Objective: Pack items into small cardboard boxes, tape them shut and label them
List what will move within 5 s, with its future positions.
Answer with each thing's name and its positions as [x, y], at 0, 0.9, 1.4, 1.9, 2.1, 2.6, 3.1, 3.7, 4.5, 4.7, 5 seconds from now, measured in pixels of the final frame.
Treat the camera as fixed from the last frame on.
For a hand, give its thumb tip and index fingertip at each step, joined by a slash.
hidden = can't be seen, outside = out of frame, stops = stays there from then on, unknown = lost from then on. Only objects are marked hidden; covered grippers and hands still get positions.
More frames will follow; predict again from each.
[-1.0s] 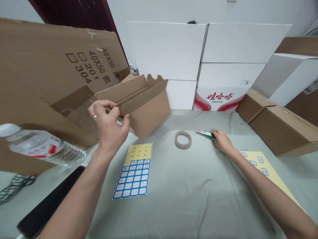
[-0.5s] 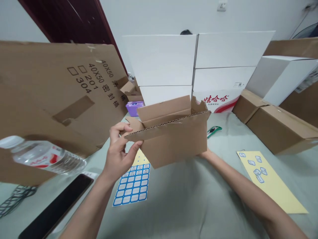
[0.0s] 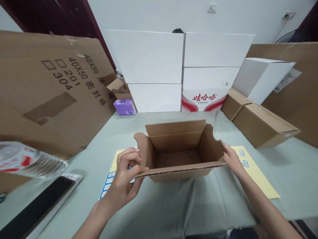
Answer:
small brown cardboard box: [179, 151] [184, 156] [184, 156] [184, 156] [184, 156] [184, 156] [184, 156] [176, 156] [172, 159] [174, 162] [175, 159]
purple tissue pack: [125, 107] [124, 106] [120, 115] [120, 115] [122, 117] [136, 113] [172, 101] [179, 152] [183, 161] stops
left hand: [141, 169]/[148, 170] [136, 112]/[132, 109] [131, 120]/[128, 110] [133, 118]/[126, 114] [130, 115]/[113, 114] unknown
right hand: [216, 146]/[212, 143] [210, 173]/[210, 159] unknown

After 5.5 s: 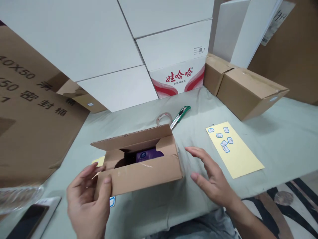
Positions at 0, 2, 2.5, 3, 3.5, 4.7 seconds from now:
small brown cardboard box: [142, 163] [148, 164] [159, 163] [163, 153] [157, 146] [156, 142]
left hand: [110, 173]/[92, 164] [118, 177]/[128, 162] [122, 180]/[132, 162] [135, 195]/[136, 178] [158, 180]/[163, 161] [162, 174]/[165, 159]
right hand: [190, 174]/[187, 150] [220, 122]/[223, 124] [217, 128]/[219, 126] [175, 147]/[175, 131] [181, 169]/[179, 164] [173, 180]/[169, 183]

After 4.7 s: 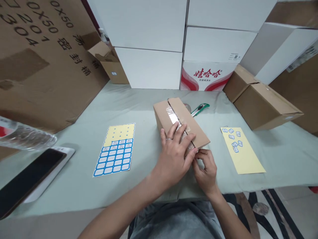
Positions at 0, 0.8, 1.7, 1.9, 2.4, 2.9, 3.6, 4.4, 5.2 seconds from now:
small brown cardboard box: [179, 125] [181, 125] [176, 137] [175, 140] [180, 135] [177, 134] [181, 135] [185, 142] [186, 142]
roll of clear tape: [187, 107] [187, 107] [187, 107] [187, 107] [187, 107] [187, 107] [187, 107] [182, 110] [198, 100]
left hand: [194, 148]/[195, 137] [207, 148]/[202, 125] [171, 153]/[171, 150] [174, 177]/[183, 164] [177, 179]/[175, 154] [153, 152]/[162, 143] [151, 132]/[161, 129] [163, 149]/[177, 136] [169, 140]/[178, 137]
right hand: [194, 159]/[192, 160] [229, 139]/[229, 138] [207, 125]/[203, 126] [204, 109]/[202, 117] [193, 122]/[197, 107] [214, 121]/[197, 122] [204, 134]/[201, 129] [179, 114]/[180, 112] [206, 109]/[197, 104]

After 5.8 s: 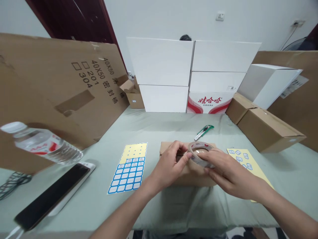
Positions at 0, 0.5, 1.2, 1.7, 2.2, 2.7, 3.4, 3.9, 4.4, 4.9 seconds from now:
roll of clear tape: [201, 153] [199, 152] [200, 141] [196, 142] [199, 147] [207, 153] [199, 153] [199, 153] [215, 150] [219, 150]
left hand: [191, 153]/[187, 154] [185, 151]/[185, 157] [186, 155]/[187, 158] [179, 147]/[184, 161] [182, 153]/[180, 159] [179, 152]/[178, 155] [178, 152]/[179, 151] [196, 182]/[190, 160] [192, 179]/[193, 157] [201, 157]/[206, 144]
right hand: [209, 168]/[194, 159] [207, 166]/[201, 163] [212, 151]/[210, 142] [206, 152]/[213, 135] [213, 158]/[214, 145] [227, 163]/[221, 144] [223, 158]/[207, 143] [217, 159]/[208, 141] [229, 155]/[212, 143] [222, 135]/[213, 125]

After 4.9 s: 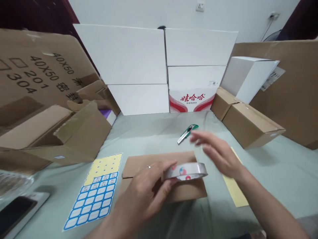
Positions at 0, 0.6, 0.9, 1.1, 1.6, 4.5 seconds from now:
small brown cardboard box: [164, 178] [164, 178] [164, 178] [164, 178] [164, 178] [144, 205]
roll of clear tape: [185, 172] [182, 168] [185, 169] [185, 169] [177, 164] [139, 151]
green utility knife: [188, 133] [195, 130] [183, 140] [182, 141] [179, 149] hidden
left hand: [168, 179]/[173, 160] [166, 171]/[172, 158] [175, 171]/[177, 158] [175, 170]/[178, 159] [162, 163]/[167, 158] outside/[154, 226]
right hand: [197, 143]/[187, 131] [195, 133]/[193, 128] [187, 144]/[180, 141] [185, 146]/[177, 148] [182, 148]/[176, 151] [164, 187]/[177, 152]

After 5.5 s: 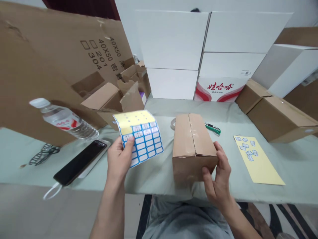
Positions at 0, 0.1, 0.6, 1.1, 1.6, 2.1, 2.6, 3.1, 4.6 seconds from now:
small brown cardboard box: [193, 147] [190, 144] [198, 149] [198, 149] [198, 149] [198, 149] [196, 143] [199, 143] [217, 148]
sheet of blue-bordered labels: [140, 136] [144, 124] [196, 119] [191, 123] [194, 124] [152, 141] [151, 144] stops
small blue-bordered label sticker: [137, 128] [137, 128] [137, 128] [196, 123] [200, 126] [210, 175] [244, 196] [216, 140] hidden
left hand: [135, 135]/[137, 136] [139, 129]/[142, 129] [193, 132]/[193, 125] [194, 130]/[195, 129] [196, 132]/[196, 132] [150, 133]/[142, 128] [192, 174]/[180, 141] [183, 126]/[182, 118] [176, 136]/[173, 125]
right hand: [205, 169]/[218, 151] [202, 171]/[210, 154] [205, 138]/[198, 131] [198, 132]/[195, 128] [206, 129]/[203, 130] [219, 171]/[218, 173] [245, 196]/[220, 154] [219, 142]/[219, 141] [225, 177]/[238, 162]

